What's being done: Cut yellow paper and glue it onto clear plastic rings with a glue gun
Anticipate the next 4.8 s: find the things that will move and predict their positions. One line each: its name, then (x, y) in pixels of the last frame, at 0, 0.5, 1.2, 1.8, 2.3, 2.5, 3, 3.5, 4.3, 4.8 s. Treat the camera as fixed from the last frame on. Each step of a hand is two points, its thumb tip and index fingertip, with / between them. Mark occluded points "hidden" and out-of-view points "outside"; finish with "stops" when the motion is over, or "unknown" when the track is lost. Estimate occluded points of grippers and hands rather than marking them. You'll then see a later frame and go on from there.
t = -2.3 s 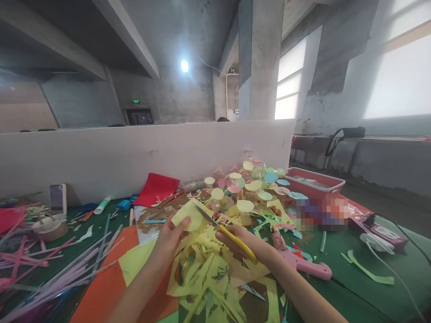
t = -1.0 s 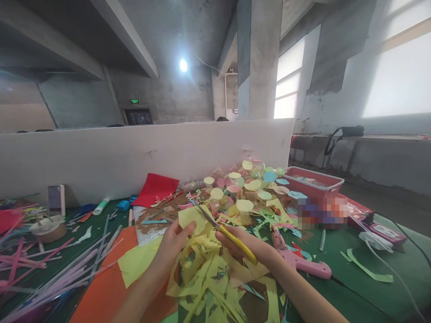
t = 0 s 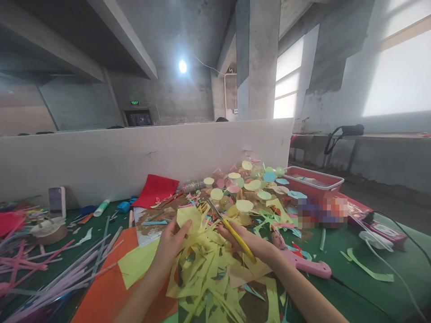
yellow and red handled scissors: (227, 224) (223, 231) (222, 227) (222, 230) (221, 230) (223, 225) (221, 231) (222, 226) (222, 233) (221, 229)
right hand: (215, 233)/(225, 236) (211, 241)/(226, 243) (213, 236)/(230, 240) (213, 243)/(227, 242) (212, 241)/(231, 243) (215, 236)/(230, 240) (214, 245)/(222, 242) (213, 235)/(232, 240) (213, 246)/(224, 245) (212, 237)/(231, 242)

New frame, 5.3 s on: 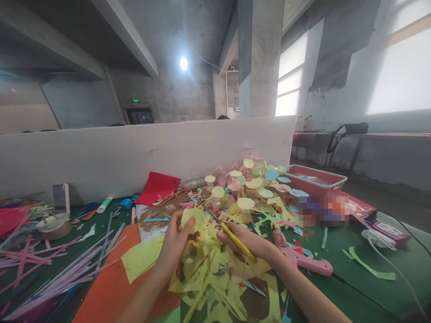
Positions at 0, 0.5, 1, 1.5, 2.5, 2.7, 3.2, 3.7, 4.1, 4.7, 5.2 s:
yellow and red handled scissors: (225, 229) (223, 231) (225, 226) (223, 231) (231, 221) (229, 220) (229, 231) (246, 230) stops
clear plastic ring with yellow paper top: (193, 220) (193, 221) (193, 220) (192, 219) (196, 218) (198, 219) (200, 224) (210, 233) stops
left hand: (196, 217)/(191, 214) (197, 216)/(191, 215) (195, 217)/(190, 216) (194, 216)/(189, 217) (197, 218)/(194, 212) (198, 219)/(196, 211) (198, 219)/(196, 213) (210, 227)/(212, 221) (211, 229)/(212, 222) (210, 230)/(210, 223) (211, 231)/(211, 225)
right hand: (214, 241)/(226, 240) (213, 241)/(224, 247) (214, 236)/(224, 241) (212, 243)/(226, 241) (230, 224)/(235, 229) (233, 228)/(237, 228) (230, 227)/(234, 227) (217, 222)/(215, 223) (218, 222)/(219, 229) stops

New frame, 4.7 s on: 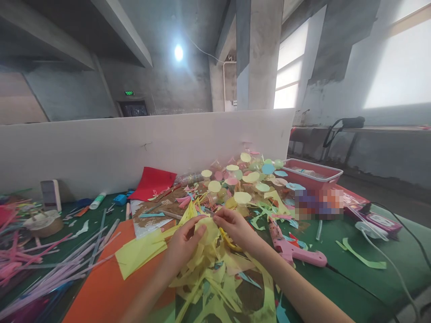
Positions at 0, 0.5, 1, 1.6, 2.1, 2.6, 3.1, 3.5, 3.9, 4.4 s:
clear plastic ring with yellow paper top: (206, 230) (207, 230) (207, 231) (206, 226) (209, 226) (198, 221) (203, 213) (209, 210) (249, 167) (230, 145)
left hand: (205, 225)/(206, 218) (206, 226)/(206, 220) (206, 227)/(207, 221) (207, 221)/(208, 217) (207, 223)/(207, 223) (197, 217)/(198, 222) (197, 217)/(204, 215) (199, 222)/(204, 212) (192, 225)/(197, 224) (184, 249)/(191, 247)
right hand: (213, 218)/(216, 224) (213, 219)/(217, 225) (214, 220)/(218, 226) (210, 219)/(211, 223) (211, 219)/(216, 231) (207, 234)/(204, 223) (212, 225)/(210, 223) (212, 225)/(209, 219) (242, 179)/(243, 177) (229, 154)/(230, 154)

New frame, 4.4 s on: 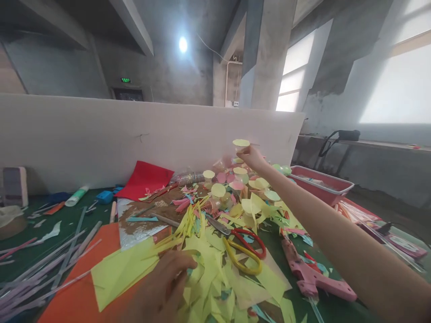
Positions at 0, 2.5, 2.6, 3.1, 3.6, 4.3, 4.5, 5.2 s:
square yellow paper sheet: (121, 273) hidden (166, 247) (230, 223) (242, 226) (252, 233) (256, 228) (254, 210)
right hand: (239, 155)/(240, 155) (251, 214)/(247, 223) (243, 221)/(238, 215) (241, 221)/(231, 221) (242, 221)/(239, 226) (255, 208)/(255, 219) (262, 203)/(259, 213) (254, 213)/(245, 216)

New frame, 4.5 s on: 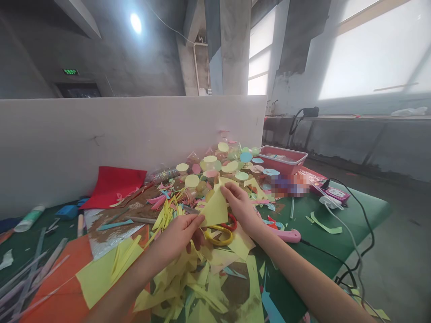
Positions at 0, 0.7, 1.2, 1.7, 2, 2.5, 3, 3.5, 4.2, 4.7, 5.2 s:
square yellow paper sheet: (215, 209) (211, 194) (213, 192) (213, 199) (211, 197) (208, 191) (204, 208) (204, 215) (203, 214) (203, 212) (204, 215)
left hand: (210, 214)/(205, 232) (199, 206)/(196, 226) (187, 213)/(190, 214) (181, 220)/(193, 216) (174, 218)/(189, 213) (196, 209)/(194, 231) (203, 213)/(202, 217) (202, 212)/(203, 204) (197, 206)/(202, 202) (205, 210)/(206, 210) (202, 217)/(206, 215)
right hand: (220, 187)/(222, 195) (214, 196)/(209, 201) (202, 209)/(205, 228) (207, 201)/(219, 216) (231, 179)/(235, 196) (216, 192)/(213, 198) (208, 211)/(215, 220) (211, 205)/(207, 204) (215, 205)/(207, 208) (215, 205)/(203, 206) (206, 212)/(207, 220)

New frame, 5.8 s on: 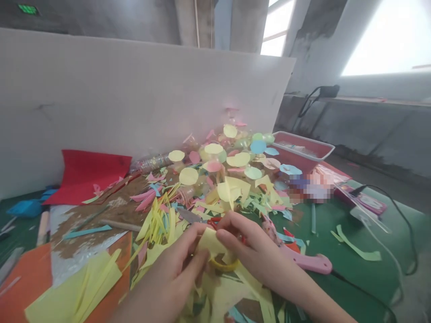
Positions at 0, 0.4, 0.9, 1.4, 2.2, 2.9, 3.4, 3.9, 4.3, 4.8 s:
yellow and red handled scissors: (212, 236) (212, 236) (212, 236) (212, 236) (208, 228) (206, 226) (202, 225) (218, 214) (218, 218) (214, 224)
square yellow paper sheet: (211, 244) (217, 231) (213, 236) (213, 238) (182, 208) (190, 213) (171, 200) (168, 196) (168, 191) (166, 190)
left hand: (216, 252)/(218, 237) (218, 225)/(217, 228) (211, 228)/(210, 242) (210, 228)/(207, 240) (175, 198)/(172, 198) (190, 213)/(187, 207) (170, 194)/(168, 193) (169, 196)/(170, 181) (169, 195)/(172, 180) (168, 195)/(163, 199)
right hand: (216, 234)/(223, 247) (220, 221)/(229, 235) (214, 229)/(221, 240) (212, 230)/(226, 245) (215, 233)/(228, 241) (230, 253)/(228, 252) (210, 245)/(223, 247) (209, 243)/(220, 239) (206, 251)/(217, 246) (202, 257)/(216, 252)

